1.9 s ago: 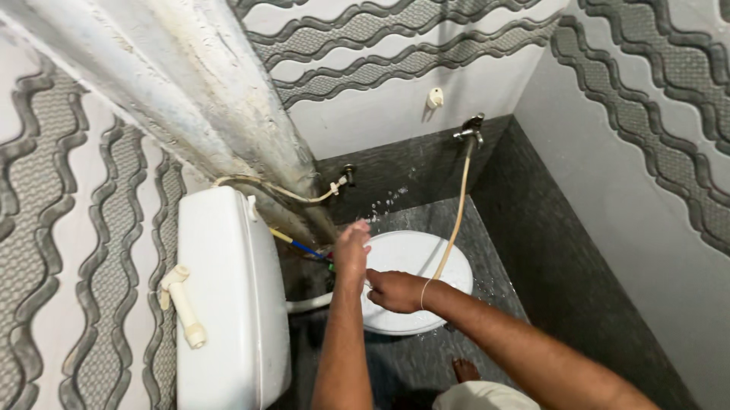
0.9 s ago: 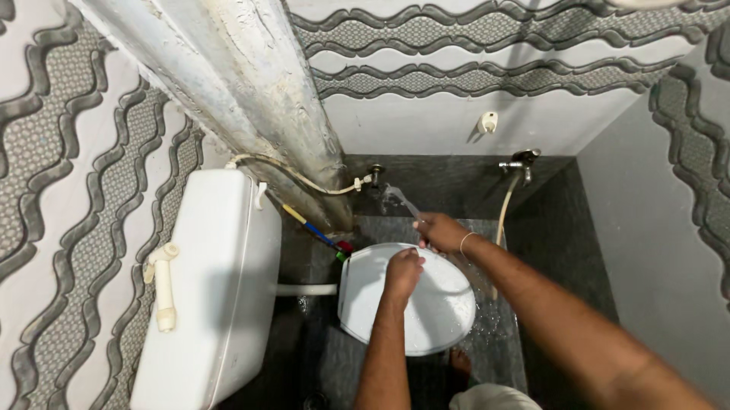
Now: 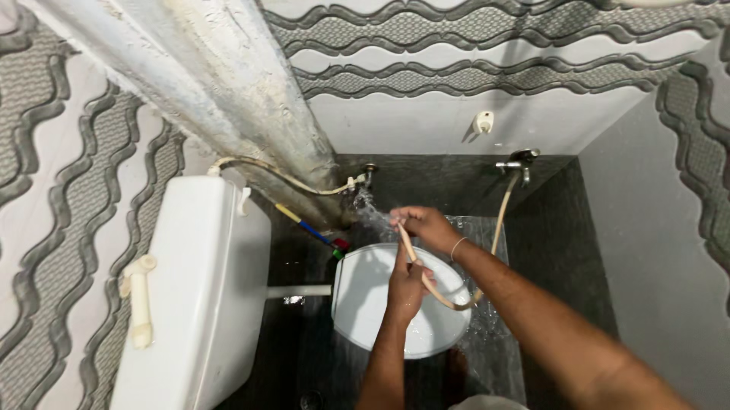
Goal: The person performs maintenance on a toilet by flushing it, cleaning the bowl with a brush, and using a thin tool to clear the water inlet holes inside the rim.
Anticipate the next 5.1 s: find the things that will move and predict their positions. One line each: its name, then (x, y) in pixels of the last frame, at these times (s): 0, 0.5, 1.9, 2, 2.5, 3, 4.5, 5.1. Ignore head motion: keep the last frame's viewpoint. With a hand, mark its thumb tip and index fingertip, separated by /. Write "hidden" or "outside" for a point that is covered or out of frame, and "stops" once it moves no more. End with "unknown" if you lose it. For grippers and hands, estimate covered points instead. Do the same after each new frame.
beige water hose: (465, 305) (474, 279) (473, 224) (474, 230) (463, 211) (439, 195) (435, 209) (435, 209)
left hand: (417, 264)/(405, 240) (455, 217)/(442, 190) (465, 204)/(465, 199) (467, 206)/(466, 203) (458, 217)/(449, 210) (382, 287)/(379, 287) (263, 313)/(239, 292) (230, 340)/(225, 310)
right hand: (402, 218)/(392, 212) (490, 193)/(492, 187) (495, 205)/(491, 188) (483, 206)/(477, 196) (482, 188)/(481, 183) (487, 123)/(499, 116) (425, 309)/(423, 289) (348, 335)/(349, 315)

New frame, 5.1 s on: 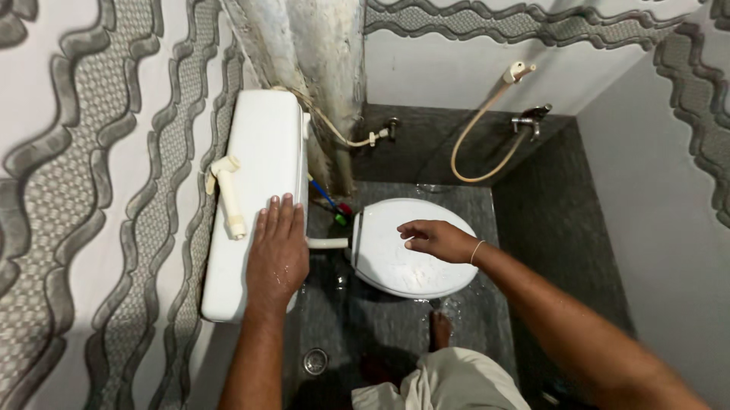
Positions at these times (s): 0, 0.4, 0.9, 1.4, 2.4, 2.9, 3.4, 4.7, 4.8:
small dark scrubber: hidden hidden hidden hidden hidden (390, 352) (437, 210) (319, 86) (316, 81)
left hand: (301, 236)/(296, 205) (300, 230)/(293, 200) (291, 227)/(292, 195) (296, 233)/(294, 204) (297, 244)/(297, 224) (310, 253)/(302, 227) (307, 247)/(296, 214) (299, 235)/(288, 199) (299, 236)/(287, 201)
right hand: (408, 245)/(402, 232) (429, 260)/(423, 252) (424, 249)/(419, 241) (459, 292)/(454, 285) (397, 340)/(392, 326) (393, 360)/(389, 351) (440, 209)/(443, 204) (308, 90)/(326, 89) (304, 85)/(328, 88)

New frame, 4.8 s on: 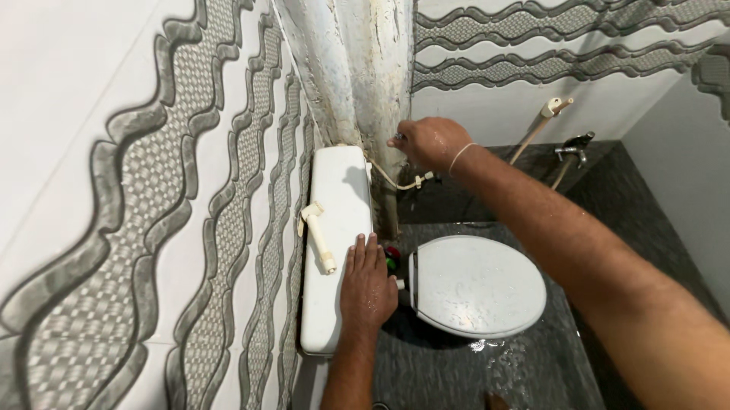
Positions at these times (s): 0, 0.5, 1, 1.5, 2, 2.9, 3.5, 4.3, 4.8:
cream bidet sprayer head: (317, 237) (317, 237) (317, 237) (314, 250) (327, 245) (349, 241) (341, 237) (341, 236) (337, 231)
small dark scrubber: (399, 138) (378, 127) (367, 191) (341, 231) (340, 216) (364, 228) (357, 211) (351, 219) (349, 231)
left hand: (393, 279)/(377, 247) (397, 279)/(383, 249) (392, 273)/(381, 251) (337, 274)/(312, 266) (333, 275)/(318, 259) (362, 253)/(340, 241) (352, 241)/(338, 239) (354, 243)/(340, 245) (353, 245)/(338, 246)
right hand: (390, 142)/(408, 143) (377, 133)/(386, 126) (369, 195)/(360, 181) (342, 242)/(330, 220) (341, 223)/(329, 212) (358, 241)/(348, 226) (364, 217)/(352, 203) (366, 223)/(354, 221) (365, 233)/(354, 231)

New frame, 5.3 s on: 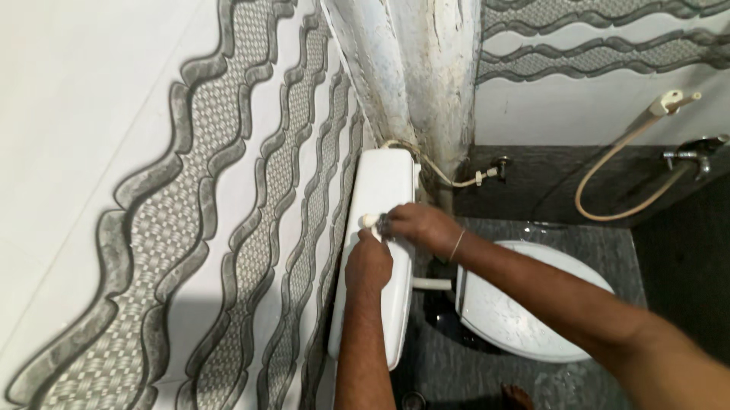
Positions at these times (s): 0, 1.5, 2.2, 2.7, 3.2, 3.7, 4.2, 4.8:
small dark scrubber: (384, 224) (404, 200) (390, 215) (383, 226) (384, 203) (354, 207) (357, 208) (375, 217)
left hand: (382, 239)/(365, 234) (380, 239)/(364, 238) (370, 230)/(381, 237) (354, 230)/(375, 235) (349, 226)/(371, 241) (352, 230)/(371, 245) (352, 231)/(373, 245) (343, 228)/(371, 245)
right hand: (399, 221)/(383, 218) (406, 206)/(401, 195) (393, 220)/(390, 208) (388, 232)/(385, 220) (385, 209)/(381, 196) (360, 220)/(351, 211) (370, 224)/(356, 217) (383, 227)/(375, 216)

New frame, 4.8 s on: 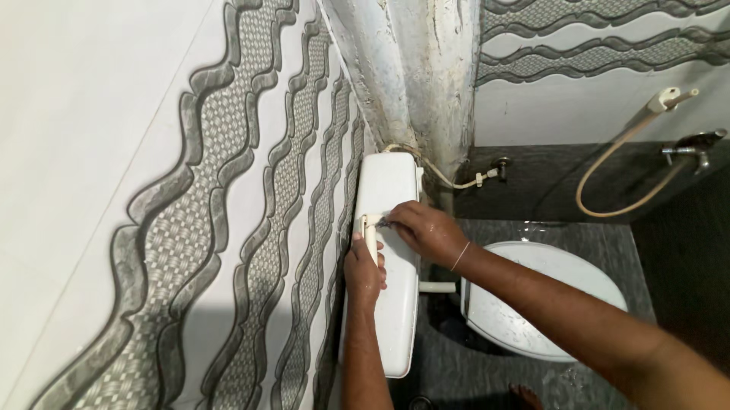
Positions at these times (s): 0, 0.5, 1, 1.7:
right hand: (397, 229)/(389, 218) (381, 244)/(369, 235) (380, 247)/(368, 239) (391, 216)/(391, 212)

